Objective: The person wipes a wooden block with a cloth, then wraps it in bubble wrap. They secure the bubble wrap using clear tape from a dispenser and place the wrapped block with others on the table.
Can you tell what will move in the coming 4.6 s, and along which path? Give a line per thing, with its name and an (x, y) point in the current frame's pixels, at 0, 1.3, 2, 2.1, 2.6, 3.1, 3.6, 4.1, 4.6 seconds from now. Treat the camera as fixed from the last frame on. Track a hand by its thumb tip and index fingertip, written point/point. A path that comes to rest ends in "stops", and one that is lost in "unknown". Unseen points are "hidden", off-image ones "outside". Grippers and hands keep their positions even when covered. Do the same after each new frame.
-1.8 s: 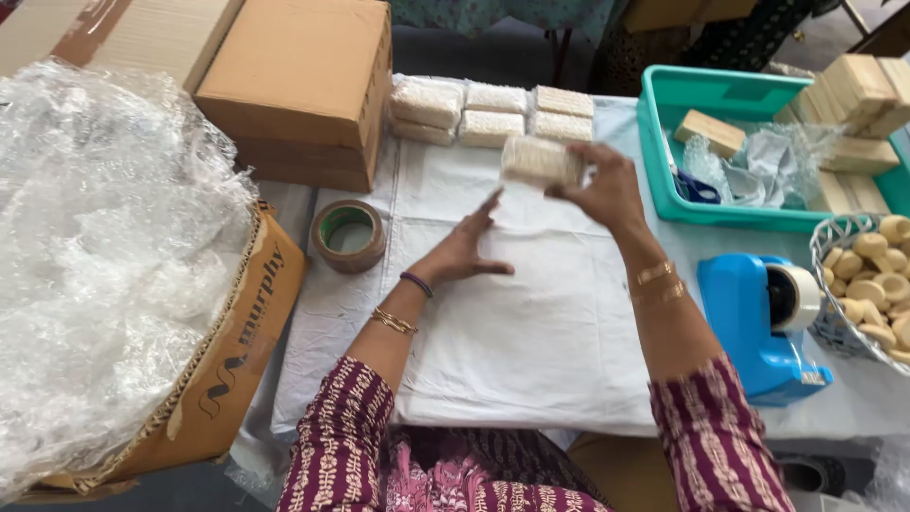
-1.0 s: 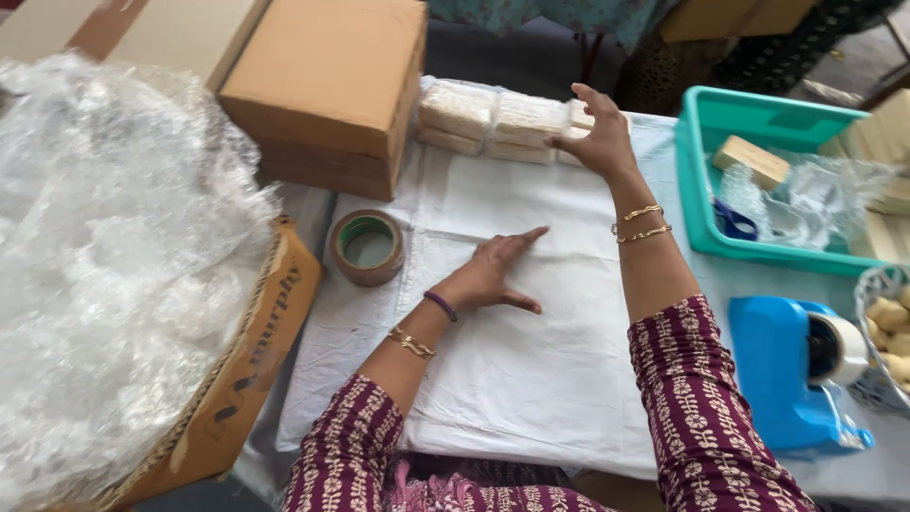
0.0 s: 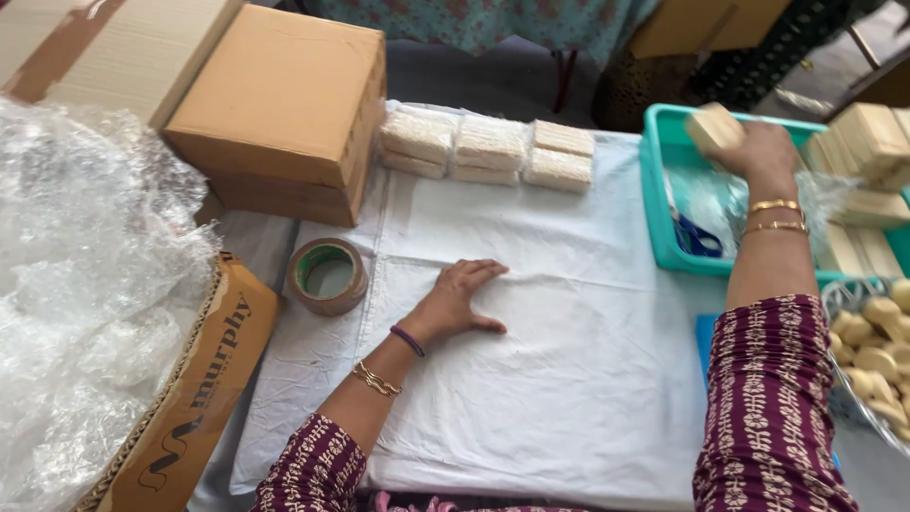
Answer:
wooden block with swivel lid: (718, 132) (530, 326) (550, 367) (550, 367) (550, 367) (550, 367) (566, 332) (566, 305) (554, 296)
pale grey cloth: hidden (844, 188) (510, 303) (495, 301) (472, 255) (510, 283) (570, 302) (540, 243) (524, 255)
small bubble wrap sheet: (822, 196) (789, 190) (811, 183) (813, 182) (827, 177) (823, 239) stops
left hand: (505, 333)/(505, 269) (530, 331)/(530, 272) (521, 304)/(505, 239) (521, 294)/(493, 240) (467, 252)/(470, 228) (531, 300)/(527, 260) (516, 330)/(514, 281) (545, 297)/(529, 260) (525, 286)/(517, 267)
right hand: (699, 158)/(736, 138) outside (542, 290)/(533, 254) (536, 291)/(531, 262) (790, 194)/(804, 182) (559, 276)/(553, 267) (563, 290)/(565, 252) (538, 263)/(538, 253) (519, 285)/(523, 267)

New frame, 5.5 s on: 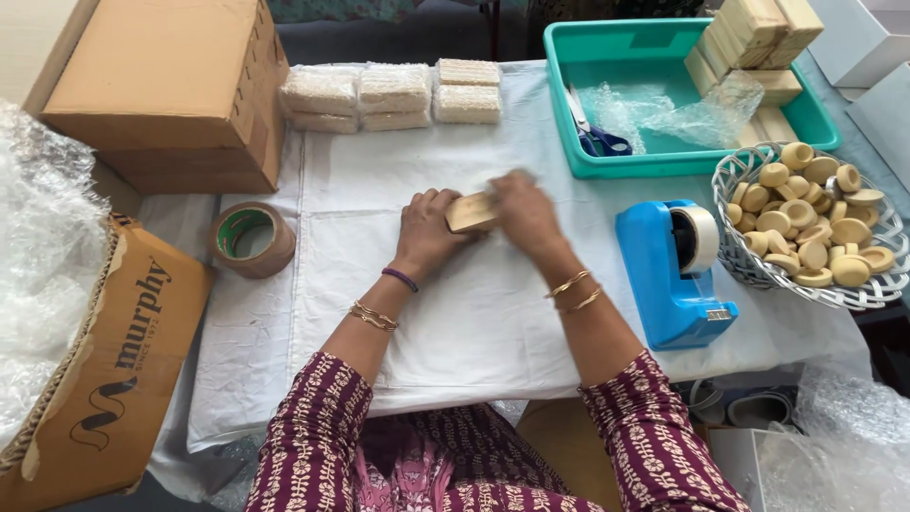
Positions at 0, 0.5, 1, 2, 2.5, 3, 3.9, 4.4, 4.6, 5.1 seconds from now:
wooden block with swivel lid: (472, 212) (466, 220) (456, 212) (454, 214) (440, 218) hidden hidden (440, 219) (450, 215) (432, 223)
pale grey cloth: (503, 189) (533, 208) (490, 184) (515, 175) (475, 184) (453, 208) (453, 218) (490, 182) (502, 178) (455, 202)
left hand: (480, 235)/(459, 203) (478, 207)/(454, 212) (471, 231)/(456, 213) (476, 218)/(452, 199) (461, 241)/(446, 204) (454, 228)/(446, 179) (445, 222)/(449, 165) (467, 243)/(449, 167) (466, 210)/(453, 209) (461, 234)/(449, 218)
right hand: (504, 202)/(496, 183) (532, 218)/(528, 192) (480, 193)/(480, 176) (509, 166)/(513, 157) (469, 209)/(465, 192) (446, 232)/(443, 217) (449, 223)/(446, 211) (479, 196)/(483, 187) (493, 172)/(500, 168) (447, 220)/(449, 207)

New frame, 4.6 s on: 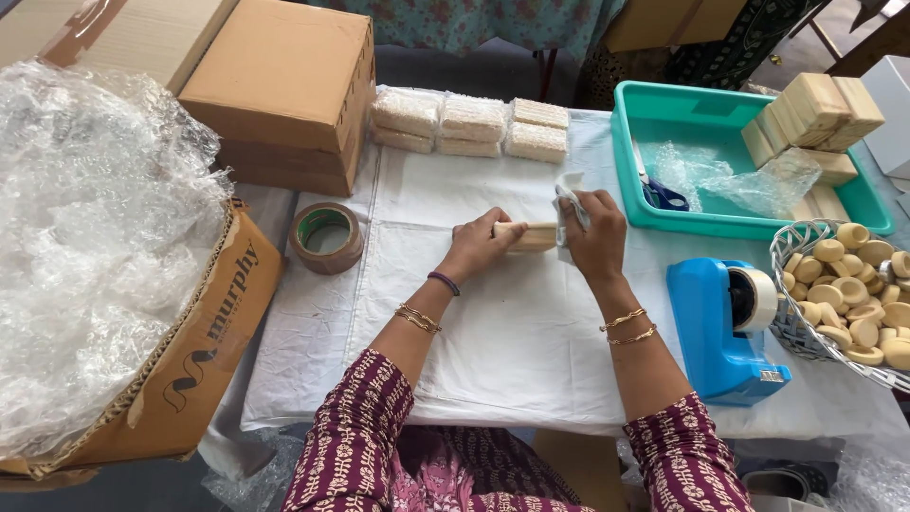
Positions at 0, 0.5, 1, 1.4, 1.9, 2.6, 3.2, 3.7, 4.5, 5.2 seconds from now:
wooden block with swivel lid: (526, 236) (504, 241) (520, 240) (520, 240) (530, 236) (511, 235) (517, 229) (522, 223) (523, 219) (530, 246)
pale grey cloth: (570, 208) (520, 224) (545, 224) (543, 225) (560, 209) (531, 214) (526, 223) (566, 219) (557, 208) (559, 208)
left hand: (527, 233)/(510, 230) (515, 255)/(505, 238) (526, 263)/(515, 237) (527, 261)/(516, 237) (532, 252)/(531, 227) (509, 245)/(504, 218) (519, 251)/(515, 209) (526, 248)/(511, 194) (511, 207)/(528, 209) (515, 215)/(540, 220)
right hand: (563, 201)/(569, 198) (510, 240)/(514, 228) (536, 226)/(545, 217) (537, 225)/(546, 217) (547, 220)/(556, 214) (522, 235)/(526, 220) (517, 249)/(518, 228) (557, 216)/(565, 204) (543, 217)/(548, 205) (543, 222)/(549, 209)

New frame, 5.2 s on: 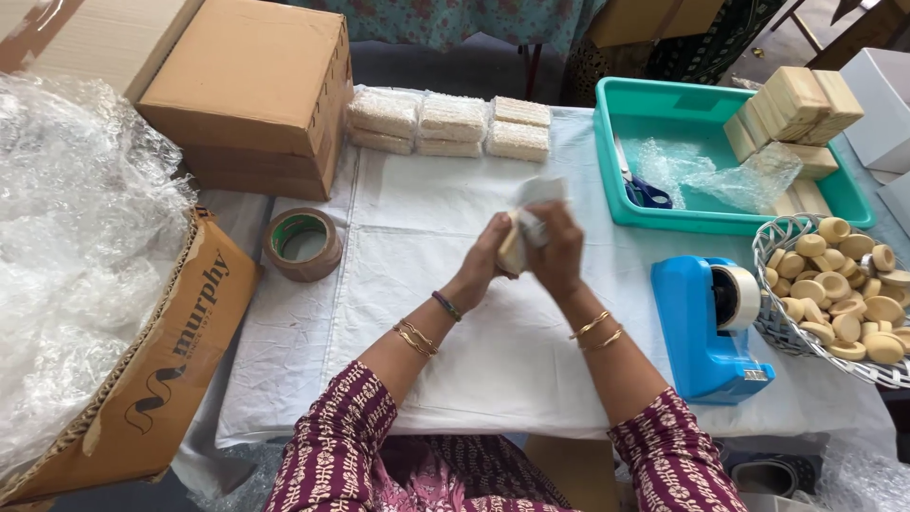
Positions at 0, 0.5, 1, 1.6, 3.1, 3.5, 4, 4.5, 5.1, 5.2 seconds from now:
wooden block with swivel lid: (512, 246) (518, 242) (510, 255) (515, 248) (484, 212) (487, 213) (497, 214) (502, 222) (490, 208) (474, 206)
pale grey cloth: (537, 208) (550, 202) (531, 213) (545, 204) (509, 236) (504, 242) (514, 239) (518, 253) (506, 239) (488, 256)
left hand: (495, 216)/(520, 220) (509, 224)/(525, 227) (507, 228)/(526, 233) (500, 223)/(523, 219) (477, 201)/(482, 197) (485, 211)/(488, 203) (497, 208)/(497, 197) (504, 215)/(501, 200) (485, 205)/(483, 182) (459, 193)/(459, 172)
right hand: (522, 222)/(528, 209) (534, 212)/(540, 205) (512, 227)/(520, 218) (529, 216)/(535, 209) (495, 228)/(505, 208) (492, 232)/(487, 230) (503, 222)/(504, 231) (525, 212)/(514, 236) (492, 223)/(491, 229) (479, 230)/(483, 234)

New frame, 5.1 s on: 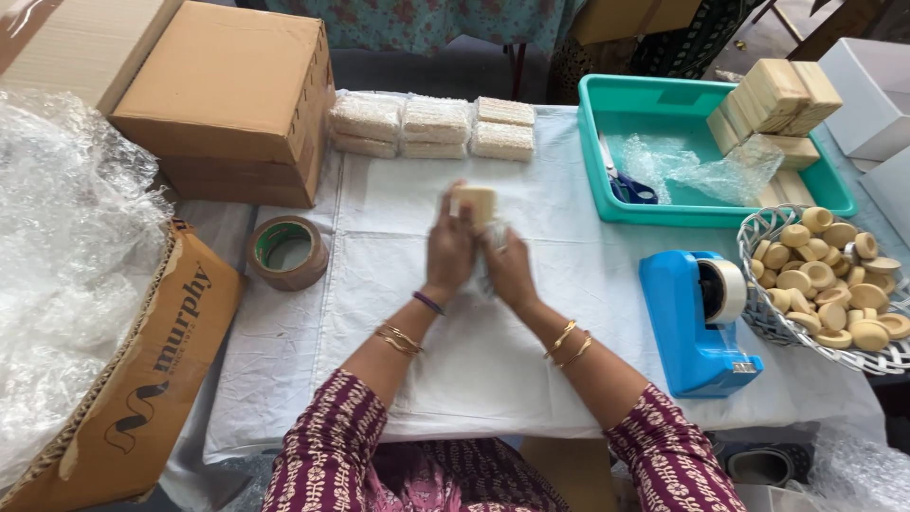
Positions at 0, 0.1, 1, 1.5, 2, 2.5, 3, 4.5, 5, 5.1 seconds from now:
wooden block with swivel lid: (475, 210) (458, 209) (483, 210) (467, 199) (478, 200) (493, 234) (490, 229) (499, 228) (479, 214) (467, 203)
pale grey cloth: (492, 242) (474, 259) (500, 228) (477, 240) (487, 233) (520, 219) (521, 216) (532, 212) (496, 218) (462, 239)
left hand: (470, 209)/(468, 185) (443, 196)/(443, 176) (463, 204)/(476, 189) (450, 202)/(466, 185) (451, 205)/(465, 186) (476, 217)/(492, 204) (474, 215)/(488, 202) (487, 220)/(500, 198) (475, 217)/(490, 205) (459, 215)/(455, 189)
right hand: (477, 226)/(476, 232) (464, 234)/(469, 237) (496, 220)/(500, 214) (481, 234)/(485, 225) (486, 232)/(492, 224) (511, 219)/(517, 210) (514, 217)/(518, 209) (521, 211)/(526, 207) (486, 234)/(494, 227) (461, 262)/(458, 248)

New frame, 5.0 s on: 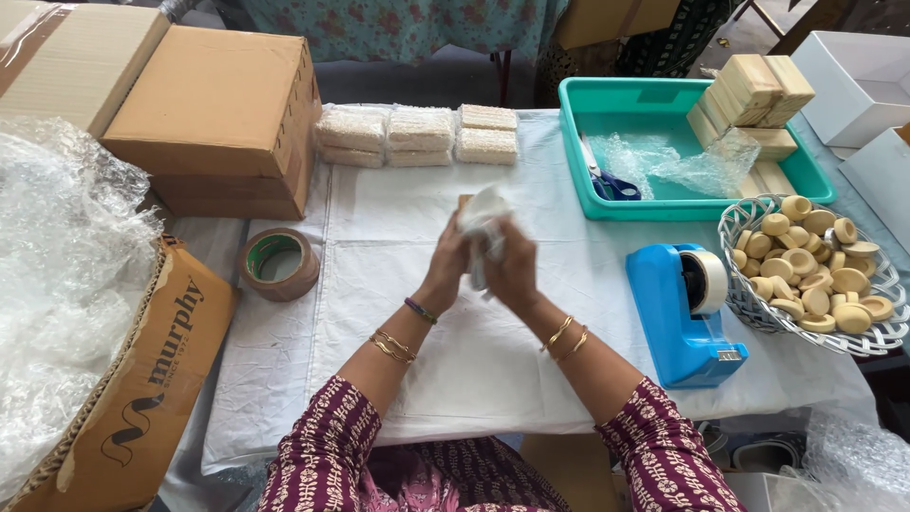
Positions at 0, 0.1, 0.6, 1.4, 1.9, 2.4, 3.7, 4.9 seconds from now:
wooden block with swivel lid: (469, 218) (457, 208) (489, 245) (487, 235) (438, 218) (480, 226) (457, 223) (458, 226)
pale grey cloth: (485, 220) (451, 242) (508, 219) (507, 243) (525, 206) (504, 233) (484, 235) (756, 166)
left hand: (465, 220)/(480, 208) (449, 220)/(444, 194) (493, 229)/(496, 217) (483, 236)/(478, 205) (414, 202)/(435, 196) (475, 221)/(477, 190) (426, 207)/(446, 186) (455, 205)/(461, 199)
right hand: (476, 236)/(483, 229) (452, 265)/(448, 252) (502, 227)/(508, 220) (496, 229)/(489, 218) (527, 210)/(534, 184) (502, 227)/(497, 213) (468, 250)/(479, 238) (693, 194)/(725, 174)

